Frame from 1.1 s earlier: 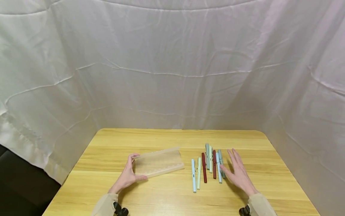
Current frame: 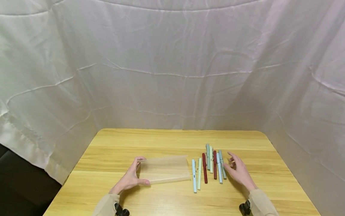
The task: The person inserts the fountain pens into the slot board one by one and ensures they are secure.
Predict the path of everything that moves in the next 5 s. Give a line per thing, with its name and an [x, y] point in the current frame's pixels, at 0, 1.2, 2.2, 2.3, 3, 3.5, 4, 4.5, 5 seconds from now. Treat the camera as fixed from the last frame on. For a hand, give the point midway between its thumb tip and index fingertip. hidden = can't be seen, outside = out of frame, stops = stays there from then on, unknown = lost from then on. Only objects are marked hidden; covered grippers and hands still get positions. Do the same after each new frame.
gray-green fountain pen: [223, 164] [223, 164] [223, 165] [223, 165] [224, 165] [225, 164] [223, 164] [217, 163] [209, 160]
right hand: [227, 158] [224, 154] [222, 155] [222, 155] [223, 155] [224, 153] [223, 152] [217, 151] [210, 149]

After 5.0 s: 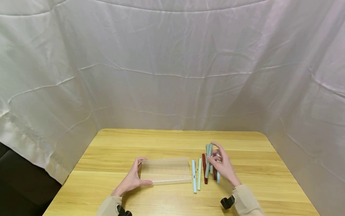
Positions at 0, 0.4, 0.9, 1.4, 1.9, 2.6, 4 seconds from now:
gray-green fountain pen: [209, 161] [202, 160] [196, 160] [192, 160] [189, 162] stops
right hand: [210, 150] [204, 150] [198, 150] [194, 151] [190, 153] [188, 155] [187, 156]

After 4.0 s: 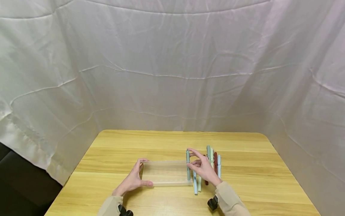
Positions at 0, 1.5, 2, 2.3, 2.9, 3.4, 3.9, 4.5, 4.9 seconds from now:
right hand: [188, 157] [206, 156] [214, 157] [216, 157] [219, 157] stops

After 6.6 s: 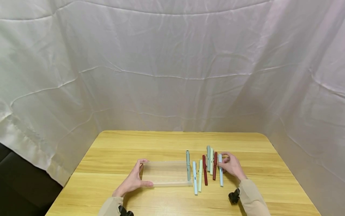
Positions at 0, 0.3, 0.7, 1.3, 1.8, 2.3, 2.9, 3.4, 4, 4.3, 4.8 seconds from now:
light blue fountain pen: [221, 170] [221, 170] [221, 170] [219, 168] [218, 165] [214, 164] [206, 164] [199, 163] [193, 163] [190, 163] [187, 164]
right hand: [220, 160] [221, 159] [221, 158] [221, 156] [220, 154] [216, 153] [209, 153] [203, 153] [197, 153] [193, 154] [189, 157]

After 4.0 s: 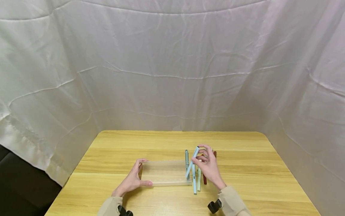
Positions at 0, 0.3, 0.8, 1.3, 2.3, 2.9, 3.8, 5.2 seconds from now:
light blue fountain pen: [192, 163] [189, 162] [186, 164] [184, 166] [182, 168] [183, 166] stops
right hand: [196, 153] [192, 154] [188, 156] [184, 158] [181, 162] [182, 157] [182, 156] [203, 153]

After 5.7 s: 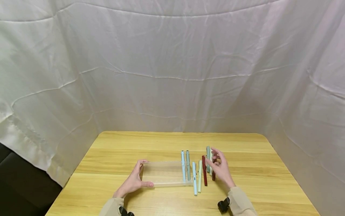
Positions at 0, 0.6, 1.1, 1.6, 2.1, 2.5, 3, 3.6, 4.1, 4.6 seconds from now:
right hand: [209, 154] [214, 155] [216, 157] stops

